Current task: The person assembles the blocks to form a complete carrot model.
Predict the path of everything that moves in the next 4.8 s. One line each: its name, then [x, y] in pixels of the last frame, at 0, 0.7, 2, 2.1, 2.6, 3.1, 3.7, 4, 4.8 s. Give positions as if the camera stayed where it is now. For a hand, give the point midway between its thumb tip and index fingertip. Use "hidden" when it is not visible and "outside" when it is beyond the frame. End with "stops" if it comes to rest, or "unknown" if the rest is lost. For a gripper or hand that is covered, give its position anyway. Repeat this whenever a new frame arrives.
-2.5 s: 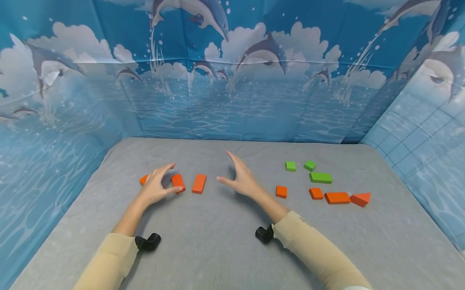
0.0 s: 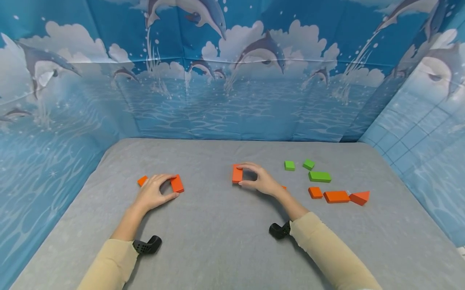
orange rectangular block: [238, 175] [259, 176] stops
orange rectangular block: [177, 184] [178, 183] [236, 175] [241, 176] [248, 177] stops
left hand: [184, 184] [184, 185] [244, 175] [248, 175] [255, 177] [256, 177] [249, 172] [219, 169] [159, 182]
right hand: [245, 176] [267, 178] stops

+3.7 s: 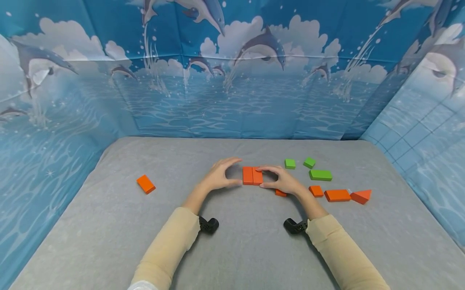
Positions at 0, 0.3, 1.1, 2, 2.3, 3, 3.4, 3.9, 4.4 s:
orange rectangular block: [146, 184] [146, 184] [146, 183] [152, 178] [173, 168] [223, 172] [236, 175] stops
left hand: [249, 171] [218, 168] [158, 182] [160, 179] [181, 170] [230, 172] [244, 176] stops

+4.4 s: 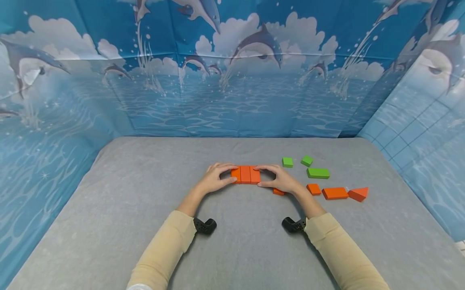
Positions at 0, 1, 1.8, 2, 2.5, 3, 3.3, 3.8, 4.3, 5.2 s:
small orange square block: [278, 192] [278, 188] [266, 186] [253, 186] [243, 187] stops
right hand: [264, 177] [285, 185] [273, 186] [261, 185] [249, 187] [249, 188] [249, 188] [254, 184] [295, 179] [319, 188]

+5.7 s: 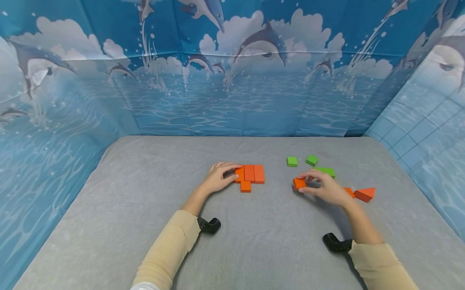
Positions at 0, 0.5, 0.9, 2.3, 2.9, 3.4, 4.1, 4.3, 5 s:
small orange square block: [299, 184] [264, 185] [257, 186] stops
long orange block: [349, 192] [349, 192] [349, 192] [349, 192] [349, 192] [340, 194] [331, 187] [310, 185] [255, 194]
right hand: [305, 184] [268, 185] [262, 187] [286, 179] [344, 186] [351, 193] [340, 189] [321, 186] [265, 195]

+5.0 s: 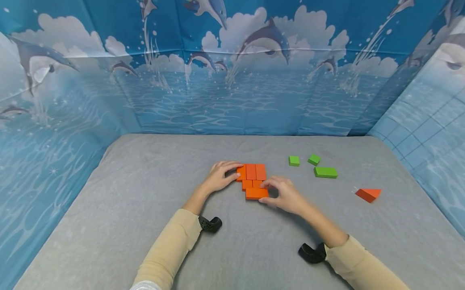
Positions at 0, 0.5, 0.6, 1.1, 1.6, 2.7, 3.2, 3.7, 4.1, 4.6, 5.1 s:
orange triangular block: [369, 195] [369, 195] [369, 195] [369, 195] [369, 195] [368, 194] [369, 194] [334, 186] [288, 192] [257, 198] [252, 201]
right hand: [267, 194] [263, 196] [263, 196] [263, 196] [285, 184] [377, 195] [378, 195] [342, 189] [297, 195] [264, 201] [258, 203]

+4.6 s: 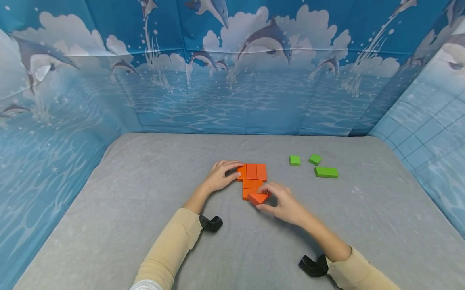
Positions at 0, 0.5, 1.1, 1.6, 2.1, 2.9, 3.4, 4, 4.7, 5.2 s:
long green block: [327, 172] [327, 172] [327, 172] [327, 172] [327, 172] [327, 172] [327, 172] [325, 170] [269, 155] [253, 156]
right hand: [265, 201] [259, 203] [259, 203] [258, 203] [258, 203] [318, 165] [338, 170] [336, 168] [280, 155] [264, 155]

